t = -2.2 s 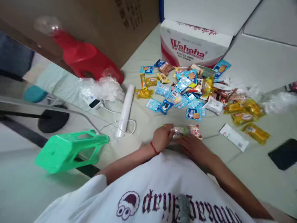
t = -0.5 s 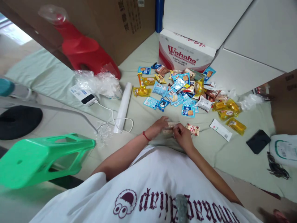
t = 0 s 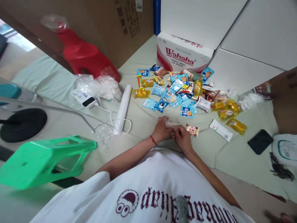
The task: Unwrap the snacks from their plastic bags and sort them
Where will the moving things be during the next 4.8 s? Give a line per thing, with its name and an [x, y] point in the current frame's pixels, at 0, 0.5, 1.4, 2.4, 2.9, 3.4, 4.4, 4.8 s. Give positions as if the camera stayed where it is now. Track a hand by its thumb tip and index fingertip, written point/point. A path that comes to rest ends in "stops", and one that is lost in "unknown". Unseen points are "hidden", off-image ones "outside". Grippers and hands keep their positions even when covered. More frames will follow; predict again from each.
green and beige snack packet in clear wrap: [172, 126] [174, 126] [180, 123] hidden hidden [263, 101] stops
clear plastic wrap sheet: hidden hidden hidden hidden [248, 81] [177, 118] [176, 117] [183, 125]
left hand: [171, 126]/[168, 116] [165, 125]/[171, 126] [181, 140]/[183, 134] [155, 125]/[155, 124] [155, 124]/[156, 125] [176, 117]/[173, 121] [164, 108]/[163, 118] [163, 107]/[162, 116]
right hand: [175, 130]/[175, 131] [175, 129]/[175, 131] [183, 126]/[177, 126] [266, 85]/[263, 84] [240, 87]/[241, 88] [186, 118]/[185, 120] [188, 116]/[188, 119] [197, 120]/[197, 121]

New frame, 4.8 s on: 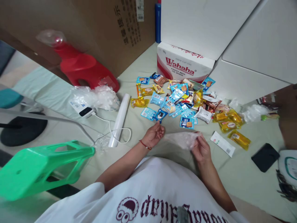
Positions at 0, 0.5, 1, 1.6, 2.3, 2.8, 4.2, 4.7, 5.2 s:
long white snack packet: [223, 144] [223, 144] [223, 144] [223, 144] [223, 144] [223, 144] [218, 140] [233, 121] [210, 98]
clear plastic wrap sheet: [181, 140] [186, 145] [182, 140] [177, 135] [175, 131] [159, 130] [178, 143] stops
left hand: [162, 120]/[160, 129] [171, 133]/[169, 135] [173, 151]/[178, 155] [175, 138]/[171, 140] [153, 131]/[151, 132] [152, 132]/[152, 134] [171, 142]/[176, 136] [170, 146]/[174, 134] [169, 145]/[172, 135]

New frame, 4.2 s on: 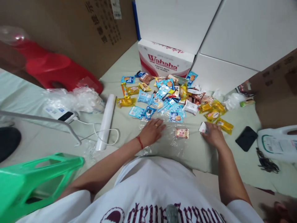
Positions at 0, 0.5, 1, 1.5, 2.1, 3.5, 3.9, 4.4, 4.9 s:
long white snack packet: [206, 129] [216, 108] [194, 90] [219, 98] [162, 137] [160, 131] stops
clear plastic wrap sheet: [168, 136] [170, 136] [169, 135] [170, 135] [157, 136] [157, 135] [156, 127] [156, 128] [152, 131]
left hand: [162, 136]/[166, 130] [161, 141]/[164, 129] [160, 140]/[163, 130] [163, 140]/[164, 128] [146, 138]/[148, 127] [148, 155]/[146, 139] [136, 131]/[134, 130] [141, 126]/[131, 116] [133, 127]/[135, 126]
right hand: [203, 132]/[205, 123] [210, 101]/[216, 100] [187, 95]/[191, 90] [216, 104]/[214, 95] [164, 144]/[162, 130] [175, 145]/[172, 146] [167, 116]/[166, 115] [156, 115]/[156, 117] [161, 142]/[152, 139]

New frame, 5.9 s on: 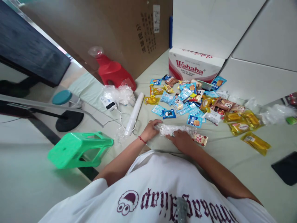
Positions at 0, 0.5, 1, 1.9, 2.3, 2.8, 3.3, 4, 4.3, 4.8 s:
long white snack packet: [176, 129] [176, 128] [180, 128] [182, 130] [198, 127] outside hidden hidden hidden hidden
clear plastic wrap sheet: [172, 129] [172, 128] [180, 127] [182, 130] [199, 127] outside hidden hidden hidden hidden
left hand: [159, 131]/[161, 122] [159, 128]/[155, 129] [174, 126]/[174, 124] [180, 141]/[184, 134] [176, 142]/[182, 128] [160, 135]/[162, 132] [160, 133]/[161, 131] [160, 131]/[161, 133] [180, 121]/[180, 125] [171, 116]/[170, 121]
right hand: [174, 141]/[167, 136] [172, 140]/[166, 132] [187, 129]/[185, 123] [188, 128]/[180, 129] [203, 133]/[202, 127] outside outside unknown

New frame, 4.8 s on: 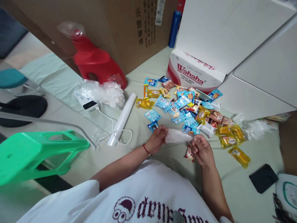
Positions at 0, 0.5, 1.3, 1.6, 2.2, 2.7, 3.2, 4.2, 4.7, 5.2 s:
clear plastic wrap sheet: [178, 136] [176, 139] [186, 136] [178, 136] [184, 149] [172, 145] [164, 149] [170, 152] [171, 149] [179, 142]
left hand: [169, 129]/[165, 132] [174, 131]/[169, 132] [183, 137]/[181, 140] [168, 123]/[166, 127] [167, 123]/[163, 126] [158, 124]/[156, 126] [149, 133]/[148, 127] [162, 160]/[169, 140] [158, 161]/[166, 136] [158, 143]/[162, 139]
right hand: [195, 138]/[196, 140] [182, 140]/[181, 141] [198, 133]/[194, 129] [193, 141]/[193, 139] [207, 146]/[209, 140] [185, 167]/[184, 171] [163, 169]/[158, 157] [193, 143]/[191, 145] [188, 143]/[189, 145] [198, 154]/[196, 146]

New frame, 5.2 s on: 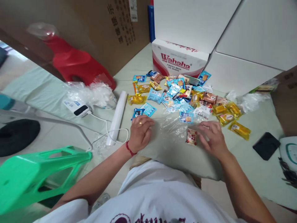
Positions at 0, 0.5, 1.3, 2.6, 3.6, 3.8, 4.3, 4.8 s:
clear plastic wrap sheet: [176, 125] [177, 136] [178, 143] [175, 142] [175, 135] [173, 140] [171, 143] [168, 135]
blue biscuit packet: [186, 117] [186, 117] [186, 117] [189, 104] [201, 112] [169, 129] [165, 134] [169, 134]
left hand: [155, 130]/[159, 126] [173, 124]/[175, 116] [156, 162]/[166, 137] [155, 140]/[159, 128] [158, 137]/[161, 121] [157, 137]/[160, 120] [152, 137]/[155, 121] [152, 151]/[155, 150]
right hand: [198, 133]/[194, 125] [182, 151]/[180, 153] [200, 118]/[197, 115] [187, 103]/[190, 103] [198, 113]/[199, 113] [171, 130]/[169, 129] [167, 135]/[161, 127] [187, 150]/[184, 152]

